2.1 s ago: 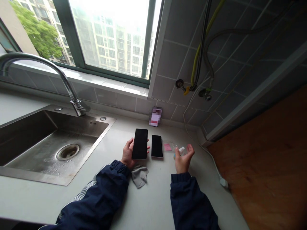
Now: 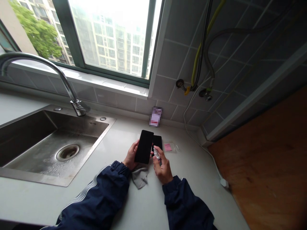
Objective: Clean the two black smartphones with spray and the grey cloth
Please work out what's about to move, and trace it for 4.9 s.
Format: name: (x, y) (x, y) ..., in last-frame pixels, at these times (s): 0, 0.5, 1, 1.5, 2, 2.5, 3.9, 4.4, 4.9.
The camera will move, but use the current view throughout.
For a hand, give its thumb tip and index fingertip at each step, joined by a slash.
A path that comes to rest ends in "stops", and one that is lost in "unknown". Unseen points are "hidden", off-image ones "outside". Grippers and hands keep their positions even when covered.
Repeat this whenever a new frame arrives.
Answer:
small spray bottle: (158, 157) (156, 157) (179, 151) (179, 152) stops
grey cloth: (140, 177) (140, 177) (140, 177) (140, 177) (140, 177) (139, 179) (147, 162) (147, 156) (143, 150)
left hand: (140, 141)/(149, 140) (141, 141)/(149, 140) (140, 140)/(150, 140) (139, 140)/(149, 139) (134, 139)/(145, 137) (133, 139)/(144, 136) (138, 140)/(148, 138) (139, 141)/(149, 139) (133, 138)/(145, 137)
right hand: (154, 157)/(155, 147) (153, 157)/(154, 145) (175, 148)/(180, 142) (175, 148)/(179, 146) (155, 166)/(153, 165) (145, 172)/(142, 174) (155, 153)/(156, 157) (159, 149)/(160, 146) (134, 169)/(138, 150)

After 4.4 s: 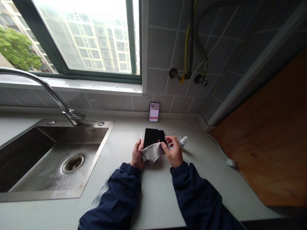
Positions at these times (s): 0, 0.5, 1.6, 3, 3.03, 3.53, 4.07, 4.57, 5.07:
black smartphone: (151, 142) (145, 140) (145, 140) (152, 149) (151, 149) (146, 141) (146, 140) (153, 154) hidden
grey cloth: (153, 153) (148, 147) (147, 147) (151, 145) (150, 146) (144, 153) (144, 151) (154, 142) (154, 143)
left hand: (142, 139)/(152, 136) (136, 137)/(148, 134) (132, 138)/(147, 134) (139, 139)/(154, 140) (139, 139)/(154, 140) (131, 138)/(148, 134) (134, 138)/(148, 134) (151, 148)/(158, 146) unknown
right hand: (163, 143)/(164, 140) (143, 167)/(143, 148) (140, 175)/(138, 155) (144, 164)/(143, 148) (144, 165)/(142, 150) (145, 167)/(138, 158) (145, 163)/(144, 148) (152, 153)/(155, 138) (152, 154)/(151, 141)

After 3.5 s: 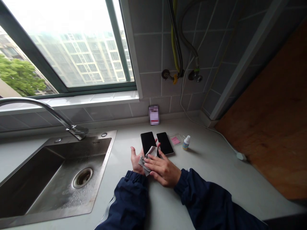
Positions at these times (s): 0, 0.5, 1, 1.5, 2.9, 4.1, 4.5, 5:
black smartphone: (149, 146) (149, 145) (158, 158) hidden (159, 160) (156, 153) (155, 152) (153, 150)
grey cloth: (148, 159) (149, 156) (157, 146) (157, 147) (158, 146) (155, 147) (156, 146) (152, 150)
left hand: (134, 145)/(151, 138) (137, 145)/(151, 138) (156, 153)/(162, 149) unknown
right hand: (152, 173)/(144, 165) (151, 169)/(148, 154) (157, 157)/(158, 142) (157, 159)/(154, 145) (158, 156)/(156, 144) (158, 157)/(158, 142) (155, 163)/(152, 147) (156, 161)/(152, 151)

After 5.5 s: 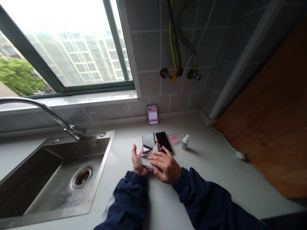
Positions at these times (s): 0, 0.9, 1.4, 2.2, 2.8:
black smartphone: (149, 147) (148, 147) (145, 147) (141, 147) (145, 145)
right hand: (152, 167)/(148, 163) (148, 180)/(143, 165) (149, 179)/(143, 161) (147, 181)/(143, 160) (145, 178)/(143, 157)

